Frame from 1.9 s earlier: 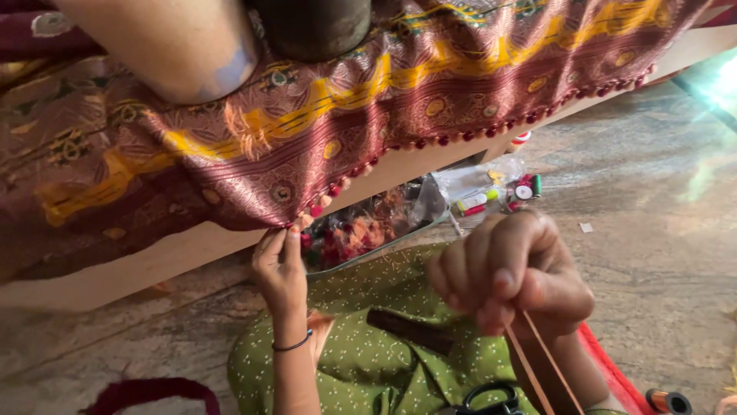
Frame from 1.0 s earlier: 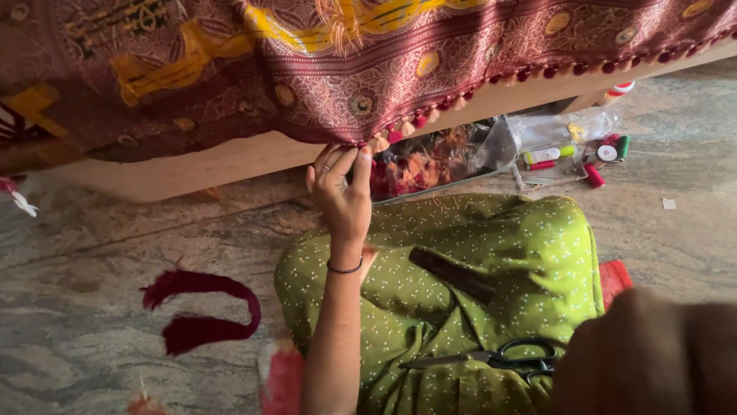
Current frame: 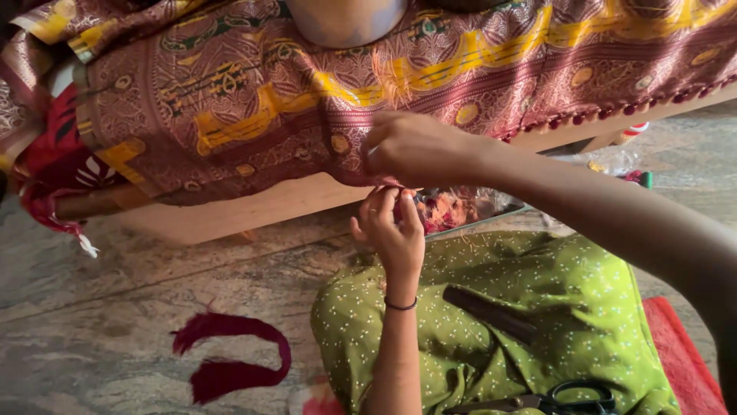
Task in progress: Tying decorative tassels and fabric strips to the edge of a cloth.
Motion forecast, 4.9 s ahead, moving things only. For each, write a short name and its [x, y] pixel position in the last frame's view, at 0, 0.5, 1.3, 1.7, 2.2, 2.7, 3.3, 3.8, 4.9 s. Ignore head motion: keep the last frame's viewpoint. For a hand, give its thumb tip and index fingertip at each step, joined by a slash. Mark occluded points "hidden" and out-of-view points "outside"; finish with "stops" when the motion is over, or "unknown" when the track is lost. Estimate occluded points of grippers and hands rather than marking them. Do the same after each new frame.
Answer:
maroon and gold patterned saree: [386, 98] [394, 103] [405, 104] [402, 100] [411, 107] [413, 106] [419, 97] [403, 103] [407, 101]
thin copper-coloured thread: hidden [400, 179] [404, 184] [407, 186] [422, 189] [422, 186] [423, 183] [416, 186] [421, 181]
left hand: [409, 195]/[404, 192] [408, 196]/[406, 193] [407, 201]/[402, 197] [405, 199]/[406, 195] [414, 200]/[412, 194] [414, 201]/[412, 197] [424, 188]/[420, 188] [420, 189]/[416, 189] [420, 190]/[410, 188]
right hand: [381, 175]/[379, 173] [416, 196]/[400, 190] [383, 192]/[394, 182] [420, 193]/[414, 189] [450, 190]/[443, 184] [408, 181]/[381, 174] [446, 193]/[433, 182] [442, 193]/[443, 189] [429, 175]/[424, 182]

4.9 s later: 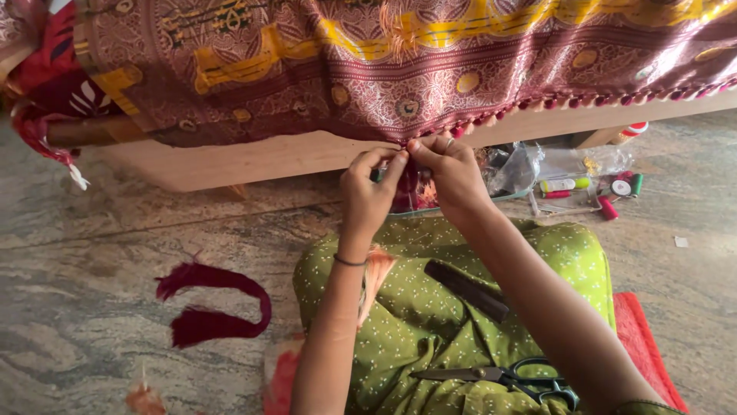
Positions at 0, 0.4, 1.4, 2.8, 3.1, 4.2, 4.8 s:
red silk thread bundle with needle: [408, 179] [405, 179] [415, 190] [412, 173] [409, 169] [421, 165] [415, 173]
thin copper-coloured thread: [405, 149] [406, 147] hidden [413, 144] [416, 142] [427, 133] [411, 147]
left hand: [403, 156]/[394, 154] [401, 147]/[400, 139] [412, 155]/[405, 152] [405, 144]/[403, 141] [398, 138]/[393, 136] [406, 137]/[418, 144] [391, 139]/[406, 153]
right hand: [414, 144]/[409, 150] [423, 141]/[417, 148] [422, 158]/[419, 148] [422, 146]/[424, 135] [413, 139]/[412, 128] [443, 129]/[440, 129] [429, 144]/[428, 146]

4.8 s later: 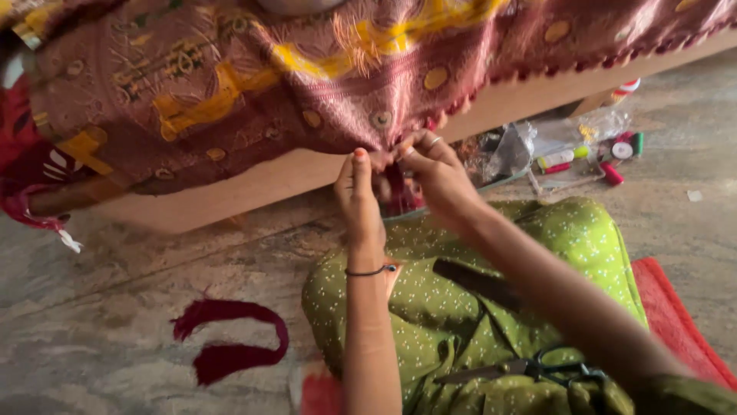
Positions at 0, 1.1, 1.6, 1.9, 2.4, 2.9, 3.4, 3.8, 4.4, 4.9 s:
maroon and gold patterned saree: [368, 71] [386, 70] [378, 73] [376, 72] [370, 83] [370, 85] [369, 80] stops
black-handled scissors: [524, 367] [527, 253] [499, 224] [493, 219] [497, 211] [518, 178] [495, 166] [487, 163] [490, 165] [499, 166]
red silk thread bundle with needle: [394, 179] [396, 168] [384, 169] [386, 169] [378, 159] [391, 182] [386, 183] [391, 187] [394, 189] [397, 186]
left hand: [363, 150]/[380, 160] [371, 168]/[374, 169] [368, 170]/[373, 172] [371, 167]/[375, 172] [374, 149]/[379, 149] [386, 167]/[394, 168] [382, 175]/[394, 173] [386, 177]/[397, 174] [386, 179]/[398, 178] [389, 173]/[397, 174]
right hand: [404, 146]/[403, 148] [534, 293]/[555, 286] [511, 257]/[525, 267] [508, 256]/[523, 263] [517, 247]/[543, 253] [540, 218]/[561, 202] [521, 209]/[548, 184] [513, 201]/[535, 176] [517, 206]/[536, 173] [523, 205]/[536, 181]

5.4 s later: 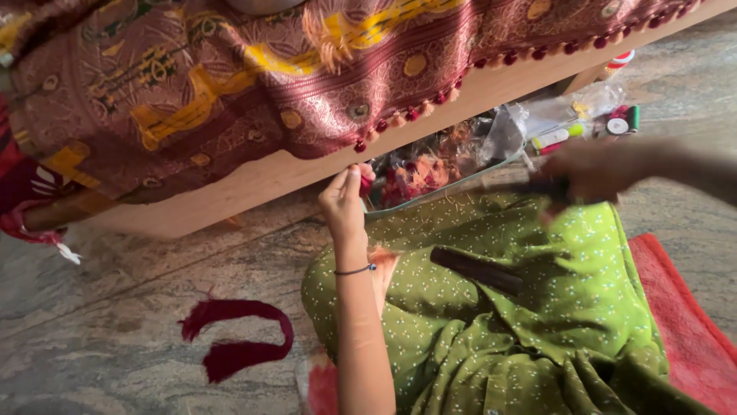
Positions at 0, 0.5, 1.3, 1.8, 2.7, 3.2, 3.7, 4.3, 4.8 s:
maroon and gold patterned saree: [343, 71] [343, 71] [343, 71] [343, 71] [356, 81] [350, 80] [342, 75] [340, 73] [351, 69]
black-handled scissors: [518, 188] [532, 351] stops
red silk thread bundle with needle: [365, 180] [415, 191] [450, 208] [451, 305] [439, 292] stops
left hand: [356, 170]/[366, 168] [392, 179]/[402, 172] [438, 187]/[447, 185] [407, 189]/[400, 185] [376, 165]/[376, 160] [374, 154]/[380, 155] [355, 158]/[358, 153] [316, 167]/[346, 147] [369, 155]/[375, 152]
right hand: [541, 221]/[544, 208] [542, 298]/[542, 293] [455, 230]/[456, 235] [453, 352]/[474, 354] [411, 156]/[403, 153] [399, 148]/[393, 146] [375, 157]/[376, 149] [419, 132]/[409, 138] [411, 134]/[410, 114]

